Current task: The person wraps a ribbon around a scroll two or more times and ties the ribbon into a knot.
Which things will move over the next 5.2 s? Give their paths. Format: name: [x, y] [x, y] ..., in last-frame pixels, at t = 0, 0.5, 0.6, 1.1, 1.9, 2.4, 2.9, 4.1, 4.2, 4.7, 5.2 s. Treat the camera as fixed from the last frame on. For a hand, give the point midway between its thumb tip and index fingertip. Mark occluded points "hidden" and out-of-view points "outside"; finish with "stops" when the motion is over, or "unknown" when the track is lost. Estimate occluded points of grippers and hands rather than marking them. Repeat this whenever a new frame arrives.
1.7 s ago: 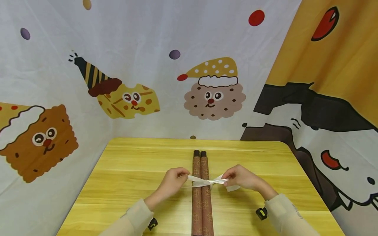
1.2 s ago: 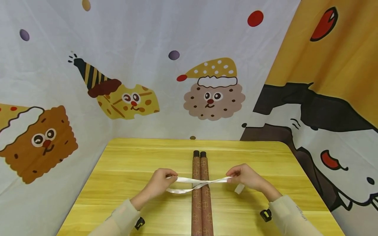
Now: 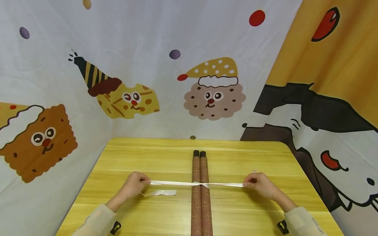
left hand: [151, 184] [151, 187] [151, 188] [144, 185] [155, 178] [186, 185] [189, 190] [185, 182] [186, 182] [190, 177] [189, 175]
right hand: [245, 186] [246, 189] [246, 190] [251, 189] [253, 187] [236, 186] [226, 187] stops

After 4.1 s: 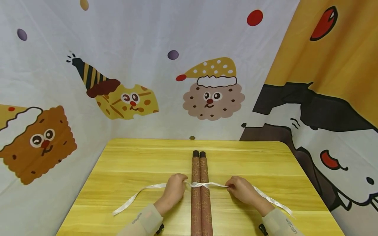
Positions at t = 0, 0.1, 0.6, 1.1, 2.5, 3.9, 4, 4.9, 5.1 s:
left hand: [185, 183] [185, 182] [189, 178] [188, 175] [191, 175] stops
right hand: [228, 189] [228, 189] [229, 189] [228, 189] [251, 186] [283, 169] [286, 168] [257, 150] [241, 153]

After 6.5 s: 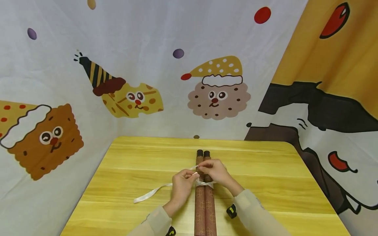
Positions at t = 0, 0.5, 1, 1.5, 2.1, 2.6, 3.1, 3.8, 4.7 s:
left hand: [199, 176] [202, 177] [203, 175] [194, 171] [191, 177] [189, 183] [192, 190] [215, 208] [217, 199]
right hand: [199, 168] [201, 174] [203, 173] [205, 172] stops

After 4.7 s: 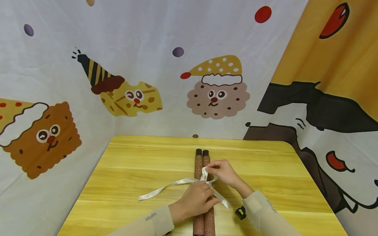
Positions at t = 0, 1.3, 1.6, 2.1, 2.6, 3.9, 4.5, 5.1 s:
left hand: [216, 199] [204, 173] [202, 173] [201, 174] [198, 175] stops
right hand: [206, 170] [206, 186] [209, 191] [224, 191] [234, 189] [216, 189] [209, 190] [218, 188]

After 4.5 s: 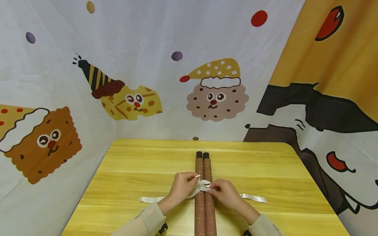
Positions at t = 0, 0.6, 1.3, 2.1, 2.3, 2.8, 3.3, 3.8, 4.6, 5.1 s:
left hand: [200, 179] [199, 179] [207, 189] [211, 203] [209, 193] [208, 192] [208, 186] [210, 187] [209, 191] [209, 196]
right hand: [210, 192] [219, 191] [216, 184] [213, 186] [212, 185] [214, 187] [210, 189] [208, 187] [210, 182] [209, 185]

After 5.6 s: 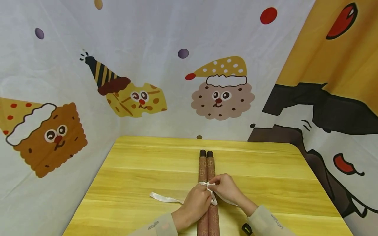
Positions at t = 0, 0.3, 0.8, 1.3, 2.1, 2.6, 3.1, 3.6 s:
left hand: [211, 198] [211, 199] [217, 203] [209, 207] [197, 201] [189, 197] [182, 193] [178, 193]
right hand: [209, 187] [211, 186] [211, 184] [216, 178] [225, 175] [230, 176] [234, 180] [237, 185]

